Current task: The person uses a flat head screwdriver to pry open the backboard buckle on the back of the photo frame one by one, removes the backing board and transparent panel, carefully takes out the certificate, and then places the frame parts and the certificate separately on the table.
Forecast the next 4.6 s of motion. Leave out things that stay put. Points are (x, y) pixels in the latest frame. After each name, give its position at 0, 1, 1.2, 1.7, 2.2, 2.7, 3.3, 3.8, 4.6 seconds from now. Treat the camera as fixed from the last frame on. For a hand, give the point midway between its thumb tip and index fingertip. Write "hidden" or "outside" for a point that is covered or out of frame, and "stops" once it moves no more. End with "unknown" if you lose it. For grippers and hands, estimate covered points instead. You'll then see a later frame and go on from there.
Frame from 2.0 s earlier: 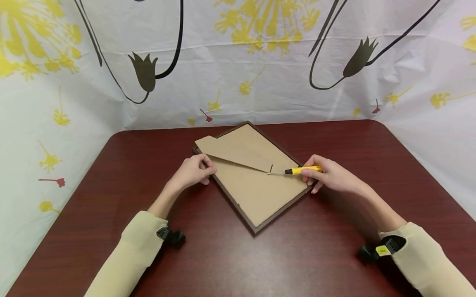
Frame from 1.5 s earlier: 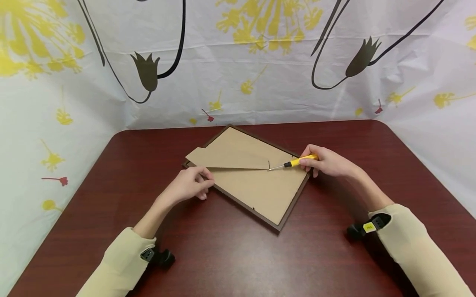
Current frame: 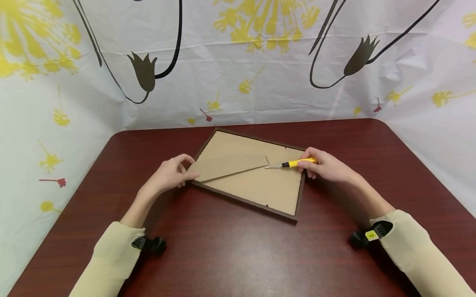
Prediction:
yellow flat head screwdriver: (292, 164) (292, 175) (292, 175) (293, 165) (292, 163) (293, 164) (299, 153) (304, 144) (289, 141)
right hand: (304, 165) (305, 175) (305, 174) (304, 165) (304, 163) (304, 163) (310, 152) (310, 143) (292, 142)

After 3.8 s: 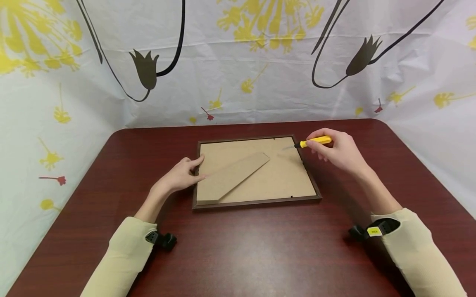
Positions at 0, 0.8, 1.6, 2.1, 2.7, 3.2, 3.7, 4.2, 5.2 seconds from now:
yellow flat head screwdriver: (306, 144) (291, 140) (286, 141) (281, 127) (284, 137) (281, 127) (280, 121) (278, 119) (280, 124)
right hand: (312, 143) (294, 141) (286, 141) (284, 129) (283, 138) (283, 129) (283, 122) (281, 119) (282, 124)

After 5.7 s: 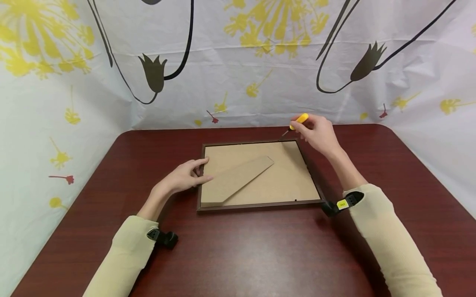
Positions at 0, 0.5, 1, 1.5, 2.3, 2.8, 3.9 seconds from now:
yellow flat head screwdriver: (295, 125) (314, 125) (325, 130) (337, 146) (347, 174) (345, 191) (350, 199)
right hand: (296, 124) (315, 118) (335, 113) (341, 127) (344, 156) (341, 175) (345, 183)

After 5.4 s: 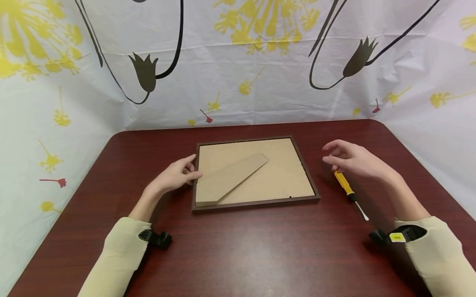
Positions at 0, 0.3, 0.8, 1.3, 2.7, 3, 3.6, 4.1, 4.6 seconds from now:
tan backing board with stand: (251, 171) (251, 171) (251, 171) (251, 171) (253, 170) (260, 170) (265, 172) stops
right hand: (328, 156) (317, 152) (293, 149) (269, 156) (264, 160) (270, 160) (275, 161) (286, 151) (311, 151)

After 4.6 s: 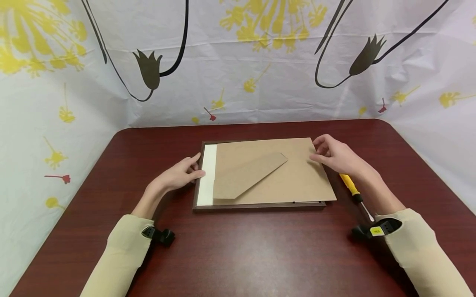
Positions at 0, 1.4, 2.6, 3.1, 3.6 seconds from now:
tan backing board with stand: (269, 171) (272, 166) (297, 162) (317, 149) hidden
right hand: (316, 151) (321, 152) (353, 147) (376, 144) unknown

